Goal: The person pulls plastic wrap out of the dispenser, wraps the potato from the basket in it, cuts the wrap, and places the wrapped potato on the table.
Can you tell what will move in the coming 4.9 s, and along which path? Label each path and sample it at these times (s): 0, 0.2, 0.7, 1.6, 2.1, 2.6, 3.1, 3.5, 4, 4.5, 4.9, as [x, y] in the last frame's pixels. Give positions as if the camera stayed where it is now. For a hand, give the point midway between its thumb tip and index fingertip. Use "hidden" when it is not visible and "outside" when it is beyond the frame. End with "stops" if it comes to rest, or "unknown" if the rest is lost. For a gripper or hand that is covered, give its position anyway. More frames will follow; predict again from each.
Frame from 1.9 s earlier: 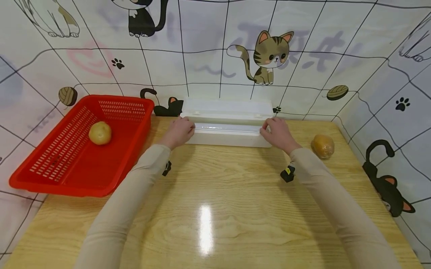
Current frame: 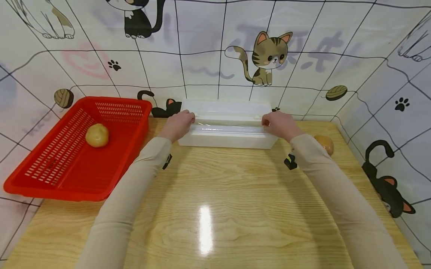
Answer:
left hand: [196, 122] [196, 122] [196, 123] [195, 122] [194, 119] [193, 114] [186, 111] [193, 119] [219, 123] [201, 122] [196, 118]
right hand: [267, 127] [259, 130] [266, 126] [267, 125] [267, 120] [269, 114] [272, 115] [269, 118] [269, 116] [269, 116] [272, 122]

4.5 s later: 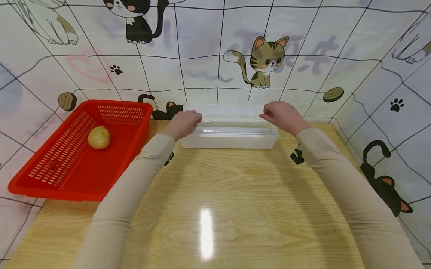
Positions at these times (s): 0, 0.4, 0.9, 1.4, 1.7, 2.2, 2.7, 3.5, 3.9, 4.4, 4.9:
clear plastic wrap sheet: [230, 123] [229, 123] [228, 121] [227, 116] [227, 114] [227, 110] [227, 107] [227, 101] [227, 98] [228, 94] [227, 91]
left hand: [200, 124] [195, 120] [191, 111] [189, 101] [189, 97] [188, 89] [186, 81] [183, 70] [180, 64] [178, 55] [174, 46]
right hand: [267, 118] [270, 123] [271, 116] [270, 107] [271, 104] [274, 96] [275, 88] [282, 75] [285, 66] [287, 59] [290, 49]

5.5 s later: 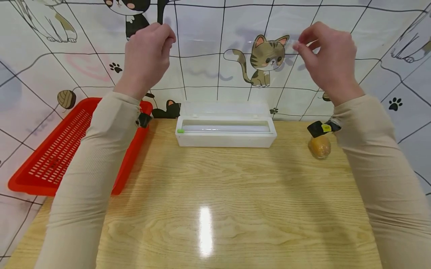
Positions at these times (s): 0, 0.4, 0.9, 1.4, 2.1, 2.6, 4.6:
clear plastic wrap sheet: [230, 87] [233, 95] [233, 144] [228, 172] stops
left hand: [175, 38] [181, 56] [180, 162] [184, 215] [185, 218] [175, 199] unknown
right hand: [302, 41] [307, 63] [299, 161] [278, 212] [274, 209] stops

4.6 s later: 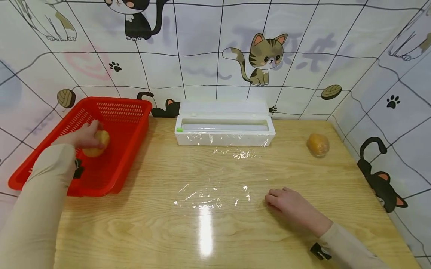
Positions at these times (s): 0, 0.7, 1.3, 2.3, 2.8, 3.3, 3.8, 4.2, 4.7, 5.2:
yellow potato: hidden [134, 136] [197, 169] [230, 182] [229, 182] [230, 182] [228, 181] stops
right hand: [271, 206] [271, 206] [271, 206] [271, 206] [271, 205] [271, 206] [271, 207] [273, 198] [271, 187] [271, 186]

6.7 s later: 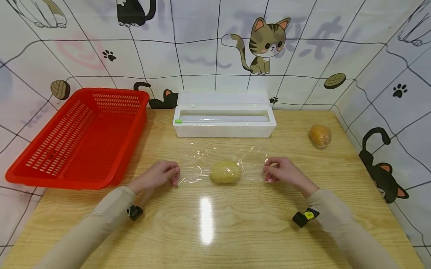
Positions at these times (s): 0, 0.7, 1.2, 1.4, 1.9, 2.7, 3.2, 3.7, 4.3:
left hand: [181, 175] [183, 171] [186, 170] [188, 171] [188, 174] [188, 174] [192, 166] [223, 163] [217, 161]
right hand: [267, 170] [269, 164] [264, 166] [262, 168] [261, 173] [265, 175] [255, 164] [228, 162] [229, 162]

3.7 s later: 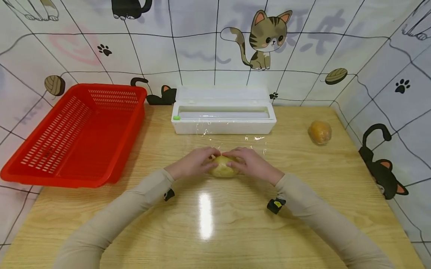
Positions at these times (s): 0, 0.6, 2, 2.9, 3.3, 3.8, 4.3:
yellow potato: [224, 167] [223, 167] [226, 157] [225, 151] [225, 147] [225, 144] [225, 141]
clear plastic wrap sheet: [224, 150] [224, 150] [225, 144] [225, 142] [225, 141] [225, 139] [225, 137]
left hand: [222, 161] [217, 158] [228, 157] [222, 152] [221, 146] [221, 143] [222, 138]
right hand: [227, 159] [228, 159] [235, 158] [231, 153] [232, 147] [234, 145] [234, 144]

